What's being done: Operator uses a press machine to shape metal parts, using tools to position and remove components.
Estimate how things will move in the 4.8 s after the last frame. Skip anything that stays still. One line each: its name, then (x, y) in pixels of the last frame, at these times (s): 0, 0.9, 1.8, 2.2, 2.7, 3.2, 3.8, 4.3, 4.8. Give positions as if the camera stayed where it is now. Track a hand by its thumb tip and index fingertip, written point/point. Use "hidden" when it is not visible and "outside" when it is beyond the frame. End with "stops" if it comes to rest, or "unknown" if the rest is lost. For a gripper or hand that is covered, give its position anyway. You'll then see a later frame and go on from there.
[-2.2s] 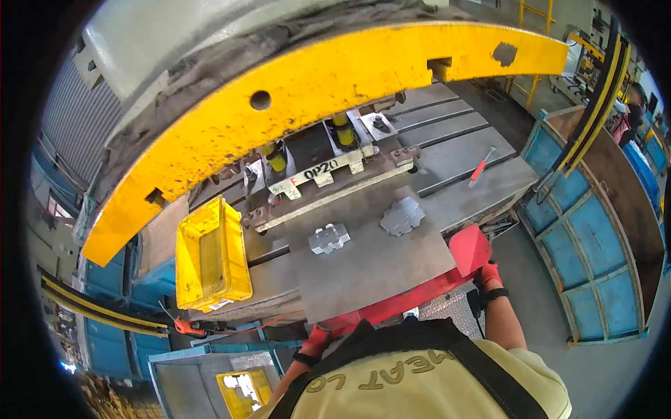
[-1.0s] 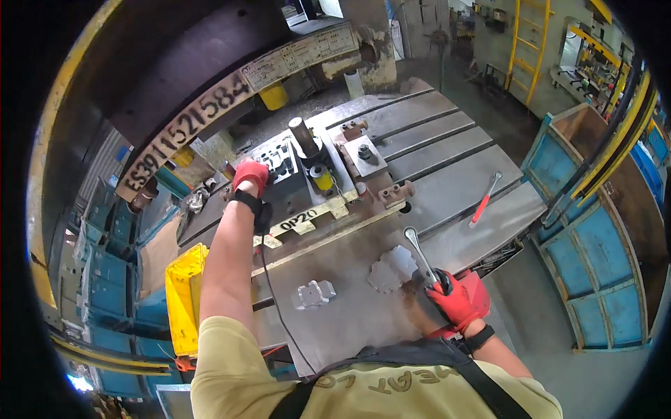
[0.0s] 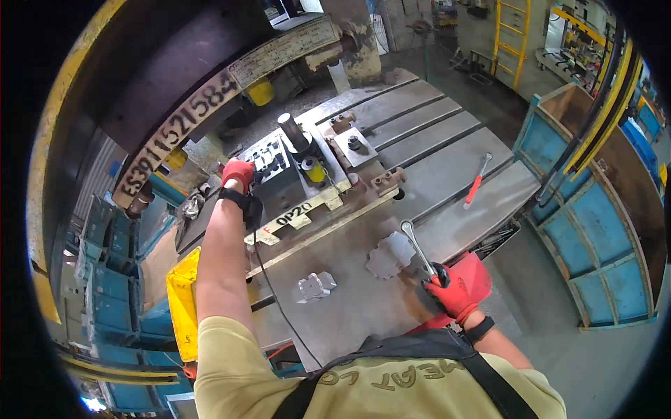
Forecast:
silver metal pickup tool: (418, 249) (419, 245) (410, 259) (372, 232) (284, 180) (290, 165) (295, 161) (520, 192) hidden
notched sheet metal part: (266, 159) (254, 169) (308, 288) (312, 292) stops
notched sheet metal part: (391, 255) (391, 255) (391, 255) (332, 230) (267, 168) stops
left hand: (261, 164)/(247, 168) (238, 165)/(241, 166) (310, 291)/(300, 277) (308, 288)/(298, 271) (274, 337)/(273, 331) (286, 358)/(285, 353) (298, 354)/(297, 351) (360, 369)/(358, 353) (355, 351)/(357, 343)
right hand: (436, 287)/(440, 271) (436, 283)/(439, 271) (433, 283)/(434, 287) (399, 258)/(402, 262) (289, 178)/(296, 184) (318, 171)/(320, 179) (317, 174)/(319, 180) (518, 217)/(517, 213) (491, 265)/(490, 266)

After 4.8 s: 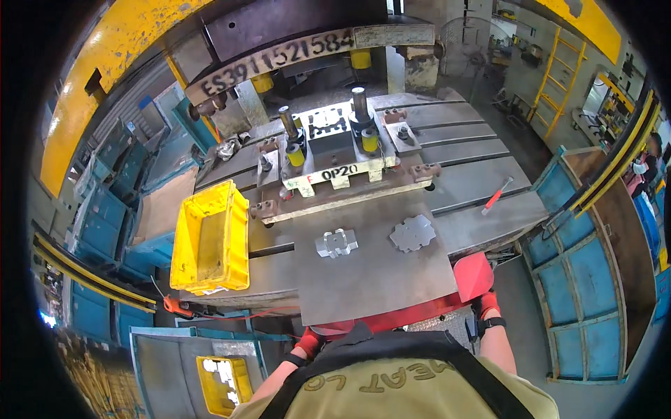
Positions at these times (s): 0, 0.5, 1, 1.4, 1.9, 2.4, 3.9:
silver metal pickup tool: hidden hidden hidden (503, 223) (418, 237) (423, 237) (382, 165)
notched sheet metal part: (326, 122) (326, 122) (326, 122) (326, 122) (317, 128) (312, 116) (334, 249)
notched sheet metal part: (413, 234) (413, 234) (413, 234) (413, 234) (413, 234) (413, 234) (352, 148)
left hand: (339, 329)/(342, 324) (340, 322)/(343, 317) (328, 330)/(331, 325) (266, 206)/(273, 200) (312, 130)/(299, 130) (301, 110)/(299, 114) (315, 256)/(304, 238)
right hand: (487, 285)/(486, 286) (490, 283)/(489, 284) (483, 283)/(486, 288) (499, 253)/(505, 247) (432, 267)/(435, 261) (437, 271)/(437, 263) (403, 192)/(397, 200)

